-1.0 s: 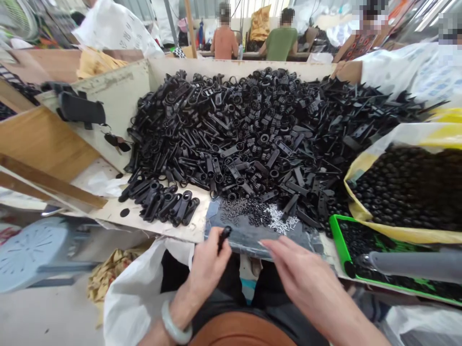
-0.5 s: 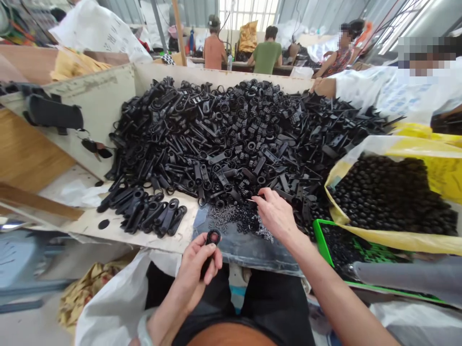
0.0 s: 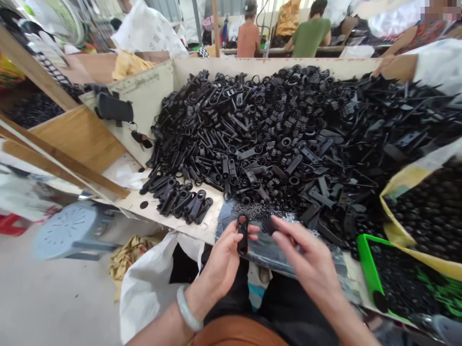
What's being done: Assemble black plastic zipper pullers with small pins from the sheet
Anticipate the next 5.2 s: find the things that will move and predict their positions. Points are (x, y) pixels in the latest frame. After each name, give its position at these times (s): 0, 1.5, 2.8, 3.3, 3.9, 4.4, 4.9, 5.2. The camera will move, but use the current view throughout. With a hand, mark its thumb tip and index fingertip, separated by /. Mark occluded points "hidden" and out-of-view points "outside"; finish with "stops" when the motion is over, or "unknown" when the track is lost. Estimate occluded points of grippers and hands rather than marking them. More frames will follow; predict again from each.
black plastic puller: (243, 235) (250, 245) (208, 212) (209, 215) (210, 219) stops
black plastic puller: hidden hidden hidden hidden hidden (289, 272) (263, 271) (255, 267)
flat black plastic cover: (269, 225) (250, 248) hidden hidden hidden hidden hidden hidden
black plastic ring insert: hidden hidden hidden (280, 220) (259, 234) (308, 285) (272, 269) (269, 265)
left hand: (245, 233)/(247, 221) (255, 244)/(261, 238) (209, 218)/(211, 207) (229, 200)/(226, 201) (247, 218)/(247, 224) (312, 288)/(287, 271) (273, 286)/(261, 261) (267, 275)/(265, 257)
right hand: (276, 232)/(269, 218) (256, 246)/(260, 235) (245, 199)/(247, 197) (269, 215)/(269, 209) (267, 233)/(257, 226) unknown

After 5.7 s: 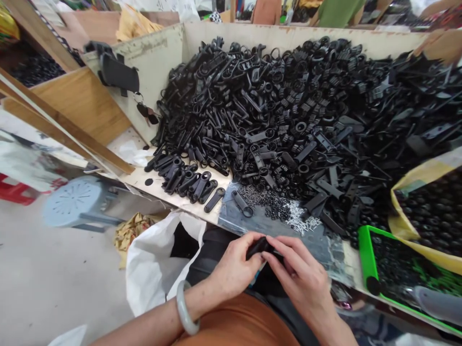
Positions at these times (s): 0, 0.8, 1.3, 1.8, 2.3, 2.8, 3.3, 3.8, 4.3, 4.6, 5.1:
black plastic puller: (255, 248) (267, 265) (238, 220) (218, 220) (217, 220) (220, 215) (230, 212) (235, 222) (235, 226) (240, 228) (246, 240)
thin metal tool: hidden hidden hidden (249, 209) (264, 204) (268, 213) hidden hidden hidden hidden hidden
left hand: (263, 256)/(271, 243) (275, 264)/(277, 264) (249, 218)/(250, 214) (219, 208)/(224, 214) (223, 211)/(224, 218) (225, 213)/(225, 215) (232, 213)/(234, 218) (256, 219)/(247, 225) (256, 224)/(247, 229) (261, 228)/(246, 235) (269, 233)/(255, 241)
right hand: (271, 252)/(264, 238) (272, 269)/(264, 248) (253, 215)/(241, 206) (247, 209)/(247, 200) (266, 201)/(261, 196) (269, 212)/(266, 214) (271, 212)/(266, 215) (258, 220)/(252, 222) (256, 226)/(252, 226) (261, 233)/(257, 229) (267, 239)/(263, 234)

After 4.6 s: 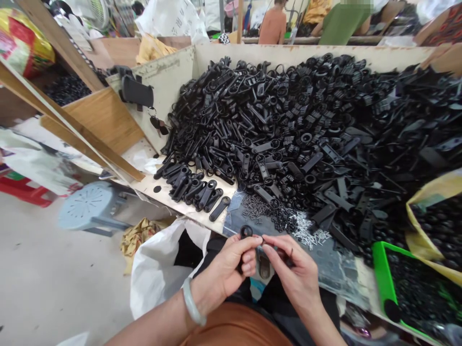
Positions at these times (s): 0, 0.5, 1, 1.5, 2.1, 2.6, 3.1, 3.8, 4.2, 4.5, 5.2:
black plastic puller: (245, 238) (251, 251) (258, 244) (259, 254) (259, 253) (257, 242) (254, 238) stops
left hand: (266, 240)/(251, 246) (275, 246)/(260, 253) (273, 243)/(257, 235) (266, 234)/(269, 255) (268, 237)/(267, 255) (268, 250)/(267, 250) (261, 238)/(262, 245) (259, 238)/(262, 243) (259, 239)/(262, 241) (258, 238)/(259, 239) (257, 240)/(259, 230)
right hand: (267, 245)/(263, 241) (272, 251)/(268, 246) (279, 247)/(277, 242) (273, 250)/(270, 246) (269, 250)/(265, 253) (273, 253)/(260, 248) (280, 253)/(270, 231) (276, 254)/(259, 243) (275, 253)/(258, 244) (276, 257)/(260, 242) (272, 254)/(262, 252)

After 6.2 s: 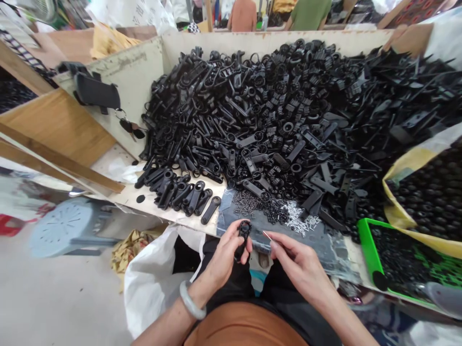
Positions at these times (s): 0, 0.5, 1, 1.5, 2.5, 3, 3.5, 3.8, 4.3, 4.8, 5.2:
black plastic puller: (241, 240) (249, 237) (250, 237) (251, 236) (247, 241) (248, 236) (248, 232) (248, 230) (252, 233) (250, 232) (253, 239)
flat black plastic cover: hidden hidden hidden hidden (311, 205) (310, 208) (298, 231) (262, 238) (260, 240) hidden hidden
left hand: (246, 236)/(250, 224) (252, 232)/(255, 224) (268, 237)/(260, 238) (268, 237)/(260, 238) (267, 231)/(259, 230) unknown
right hand: (272, 242)/(263, 235) (273, 238)/(262, 229) (268, 245)/(256, 242) (269, 245)/(257, 244) (322, 194)/(321, 185) (324, 195)/(324, 195) (313, 237)/(307, 237) (272, 247)/(269, 241) (268, 247)/(266, 243) (267, 246)/(266, 245) (271, 240)/(272, 235)

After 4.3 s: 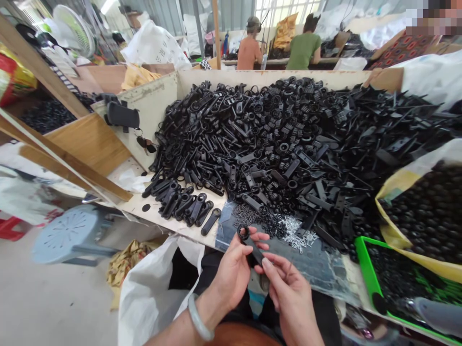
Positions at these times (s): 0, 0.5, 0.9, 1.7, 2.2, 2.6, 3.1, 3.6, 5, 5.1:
black plastic puller: (248, 245) (247, 244) (249, 251) (254, 256) (255, 243) (253, 235) (258, 235) (206, 222) (212, 211) (212, 211)
left hand: (253, 248)/(253, 232) (255, 242)/(260, 240) (257, 249)/(263, 252) (255, 262)/(264, 259) (251, 252)/(259, 250) (248, 244)/(250, 240) (255, 248)/(258, 232) (207, 226)/(206, 220) (250, 233)/(248, 232) (251, 236)/(248, 234)
right hand: (263, 259)/(263, 256) (262, 258)/(262, 259) (266, 252)/(268, 248) (258, 254)/(255, 250) (250, 245)/(246, 247) (248, 236)/(243, 237) (257, 234)/(263, 250) (235, 220)/(234, 215) (287, 183)/(283, 184) (290, 185)/(286, 186)

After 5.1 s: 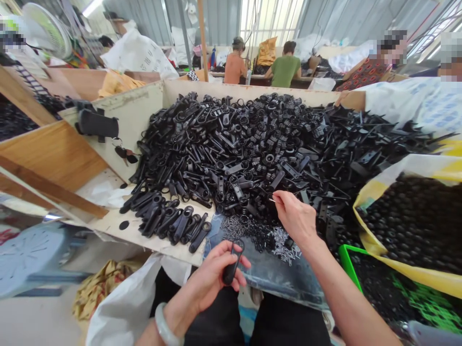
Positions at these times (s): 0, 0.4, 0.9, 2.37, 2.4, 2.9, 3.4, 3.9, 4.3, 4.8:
black plastic puller: (232, 264) (238, 277) (242, 284) (248, 284) (248, 284) (247, 285) (242, 290) (237, 277) (238, 288) (236, 280)
black plastic ring insert: hidden (248, 252) (251, 266) hidden hidden hidden hidden hidden hidden hidden
left hand: (240, 254)/(238, 251) (248, 271)/(248, 256) (254, 279)/(256, 265) (255, 287)/(260, 275) (255, 287)/(260, 275) (256, 286)/(257, 277) (252, 284)/(257, 285) (243, 276)/(248, 267) (242, 293)/(247, 271) (245, 286)/(240, 279)
right hand: (278, 197)/(274, 198) (253, 258)/(247, 251) (257, 274)/(252, 254) (264, 287)/(255, 271) (264, 287)/(255, 272) (262, 290)/(251, 275) (257, 293)/(248, 278) (246, 272)/(235, 267) (248, 282)/(241, 282) (254, 281)/(243, 267)

